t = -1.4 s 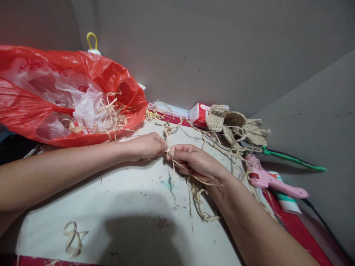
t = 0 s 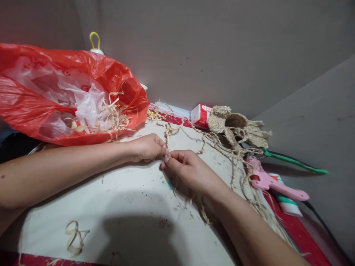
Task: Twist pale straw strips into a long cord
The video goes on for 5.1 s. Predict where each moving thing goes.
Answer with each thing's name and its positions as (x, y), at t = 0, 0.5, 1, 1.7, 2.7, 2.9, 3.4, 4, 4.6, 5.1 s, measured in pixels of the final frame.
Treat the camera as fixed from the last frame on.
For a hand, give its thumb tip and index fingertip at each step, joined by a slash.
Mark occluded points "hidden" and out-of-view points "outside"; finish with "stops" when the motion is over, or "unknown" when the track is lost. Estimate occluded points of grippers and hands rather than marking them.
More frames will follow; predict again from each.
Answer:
twisted pale straw cord with loose strands: (168, 151) (170, 151) (170, 153) (170, 153) (174, 150) (174, 151) (174, 155) (174, 153) stops
loose pale straw strip: hidden hidden hidden hidden (120, 148) (120, 148) (125, 151) (126, 175) (121, 168) (126, 180)
left hand: (168, 155)/(164, 158) (176, 151)/(165, 155) (174, 153)/(170, 158) (173, 158)/(170, 160) (166, 99)/(162, 109) (193, 91)/(187, 100) (118, 159)/(115, 159) (125, 158)/(120, 154) (119, 145)/(123, 146) (111, 195)/(118, 193)
right hand: (165, 160)/(166, 170) (168, 161)/(168, 172) (159, 206)/(170, 219) (166, 151)/(178, 162) (173, 149)/(183, 158) (172, 149)/(182, 159) (172, 154)/(180, 161) (172, 152)/(180, 159) (172, 147)/(182, 157) (171, 149)/(182, 159)

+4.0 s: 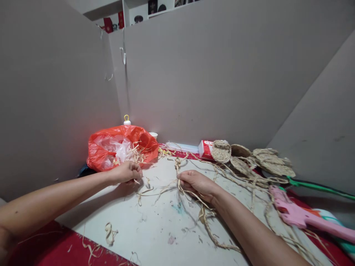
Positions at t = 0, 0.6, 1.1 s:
left hand: (144, 178)/(141, 177) (141, 172)/(144, 173) (136, 199)/(139, 201)

